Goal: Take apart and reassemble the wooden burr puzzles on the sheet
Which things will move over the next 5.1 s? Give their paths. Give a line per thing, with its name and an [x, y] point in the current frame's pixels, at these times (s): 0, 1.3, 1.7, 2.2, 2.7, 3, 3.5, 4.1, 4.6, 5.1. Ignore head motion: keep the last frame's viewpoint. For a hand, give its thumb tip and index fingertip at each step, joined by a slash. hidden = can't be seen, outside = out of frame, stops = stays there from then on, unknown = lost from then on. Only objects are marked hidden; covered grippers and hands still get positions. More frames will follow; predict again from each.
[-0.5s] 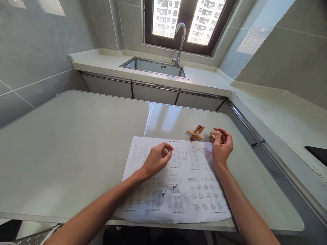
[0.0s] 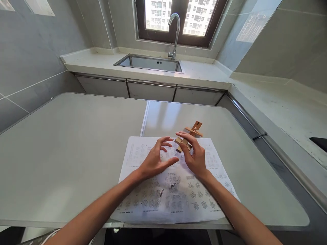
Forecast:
light notched wooden block: [180, 146] [171, 143] [167, 144] [170, 146] [169, 146] [170, 147] [169, 147] [169, 150] stops
left hand: [178, 159]/[172, 140] [175, 151]/[170, 140] [172, 149]/[170, 142] [173, 153]/[174, 146] [174, 153]/[174, 146] [174, 154]/[174, 146] [174, 154]/[173, 146] [177, 158]/[172, 145] [177, 156]/[168, 143] [177, 155]/[167, 143]
right hand: [183, 144]/[181, 135] [178, 142]/[174, 139] [174, 149]/[170, 156] [173, 154]/[170, 159] [173, 153]/[170, 158] [173, 153]/[170, 158] [173, 153]/[172, 158] [171, 154]/[169, 157] [171, 151]/[171, 147] [174, 149]/[172, 143]

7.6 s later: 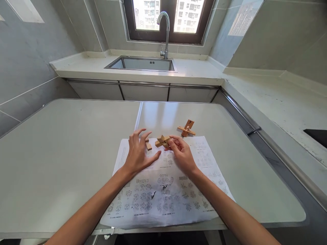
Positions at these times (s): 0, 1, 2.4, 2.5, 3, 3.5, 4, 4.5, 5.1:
light notched wooden block: [148, 144] [148, 144] [148, 144] [148, 144] [148, 144] [148, 144] [148, 144] [148, 144] [153, 150]
light notched wooden block: [162, 140] [153, 143] [154, 143] [154, 142] [138, 130] [137, 139] [141, 146] [144, 150] [150, 154]
light notched wooden block: [161, 142] [161, 143] [160, 142] [159, 150] [160, 148] [167, 146] [167, 147] [165, 147] [156, 151]
left hand: [159, 151]/[152, 134] [155, 148]/[156, 147] [155, 147]/[156, 145] [153, 146]/[154, 141] [139, 136]/[135, 135] [137, 141]/[131, 144] [142, 148]/[137, 150] [151, 157]/[150, 139] [159, 162]/[160, 145]
right hand: [169, 140]/[167, 139] [162, 146]/[162, 143] [160, 146]/[164, 145] [156, 151]/[161, 148] [159, 151]/[160, 152] [166, 148]/[167, 150] [167, 148]/[168, 150] [164, 149]/[165, 150] [158, 156]/[155, 154]

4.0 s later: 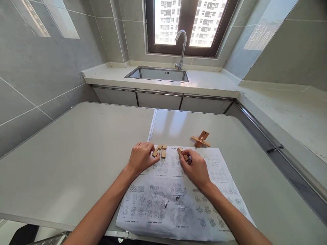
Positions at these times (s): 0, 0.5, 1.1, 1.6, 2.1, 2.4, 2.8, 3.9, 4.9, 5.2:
light notched wooden block: [163, 152] [163, 152] [169, 156] [165, 158] [155, 154] [149, 151] [142, 148] stops
light notched wooden block: [157, 150] [159, 155] [166, 160] [162, 160] [151, 156] [145, 153] [137, 150] stops
light notched wooden block: [182, 154] [180, 155] [172, 158] [167, 158] [151, 149] [149, 147] [146, 145] stops
flat brown wooden slat with side notch: [202, 138] [202, 138] [202, 138] [202, 138] [202, 138] [202, 138] [202, 138] [202, 138] [198, 136] [196, 136]
left hand: [157, 153]/[152, 154] [165, 163]/[166, 145] [174, 169]/[176, 151] [170, 162]/[172, 153] [154, 146]/[155, 142] [152, 147]/[155, 143] [168, 163]/[170, 168] [167, 166]/[165, 174] stops
right hand: [182, 156]/[183, 158] [179, 156]/[179, 157] [173, 162]/[170, 160] [172, 163]/[169, 157] [174, 162]/[171, 158] [175, 162]/[171, 159] [177, 157]/[174, 160] [194, 142]/[187, 148] [198, 143]/[201, 143] [197, 142]/[198, 147]

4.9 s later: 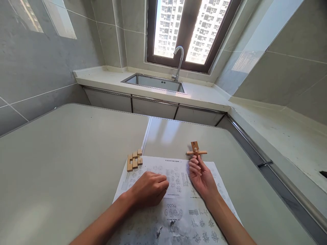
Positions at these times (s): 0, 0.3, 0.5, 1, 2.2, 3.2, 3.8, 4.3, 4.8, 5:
flat brown wooden slat with side notch: [196, 149] [194, 149] [185, 150] [172, 169] [168, 176] [167, 172] stops
flat brown wooden slat with side notch: [197, 152] [196, 153] [188, 155] [168, 169] [169, 163] [172, 177] [172, 174] [173, 175] [173, 175] [172, 172]
flat brown wooden slat with slot: [197, 153] [196, 153] [192, 152] [176, 167] [166, 164] [178, 178] [181, 176] [182, 178] [184, 178] [188, 177]
left hand: [162, 184]/[159, 194] [161, 183]/[158, 193] [161, 178]/[159, 189] [165, 170]/[166, 168] [161, 160]/[160, 166] [168, 169]/[164, 175] [165, 167]/[163, 174] [167, 167]/[163, 175] [166, 167]/[162, 175] [164, 165]/[161, 173]
right hand: [196, 157]/[199, 157] [195, 157]/[196, 162] [190, 159]/[191, 169] [180, 177]/[184, 188] [174, 177]/[179, 190] [183, 173]/[172, 168] [182, 169]/[174, 166] [183, 172]/[175, 169] [184, 172]/[178, 168] [185, 170]/[179, 169]

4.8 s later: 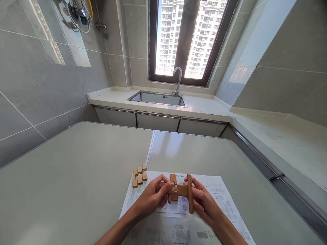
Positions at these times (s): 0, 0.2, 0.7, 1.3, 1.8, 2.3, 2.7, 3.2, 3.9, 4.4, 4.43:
flat brown wooden slat with side notch: [174, 187] [174, 187] [174, 187] [174, 187] [174, 187] [171, 189] [162, 184] [162, 181] [162, 178] stops
flat brown wooden slat with side notch: [179, 191] [178, 187] [168, 177] [166, 181] [166, 179] [164, 186] [160, 181] [158, 179] [155, 176] stops
flat brown wooden slat with slot: [191, 194] [194, 192] [184, 188] [183, 188] [182, 186] [177, 184] hidden hidden [169, 173] stops
left hand: [172, 182]/[169, 190] [169, 179]/[167, 188] [164, 180]/[163, 179] [164, 186]/[166, 180] [165, 186]/[164, 178] [163, 193]/[160, 181] [138, 203]/[140, 186] [137, 204]/[139, 181] [125, 238]/[121, 203] [124, 236]/[122, 205] [124, 236]/[122, 205]
right hand: [190, 187]/[184, 183] [191, 185]/[186, 184] [182, 183]/[182, 174] [184, 184]/[184, 177] [186, 185]/[183, 177] [178, 185]/[178, 175] [157, 197]/[159, 176] [148, 188]/[149, 169] outside/[205, 223] [223, 240]/[215, 210] [224, 240]/[215, 210]

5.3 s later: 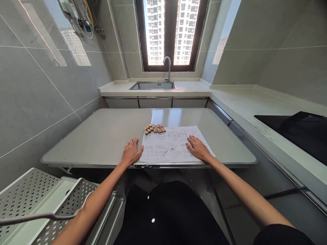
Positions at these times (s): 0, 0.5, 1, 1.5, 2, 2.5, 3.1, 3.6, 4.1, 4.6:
right hand: [187, 144]/[186, 138] [189, 144]/[186, 138] [190, 144]/[186, 139] [191, 144]/[187, 140] [192, 144]/[187, 140] [193, 144]/[188, 140] [193, 144]/[188, 140] [194, 144]/[188, 139] stops

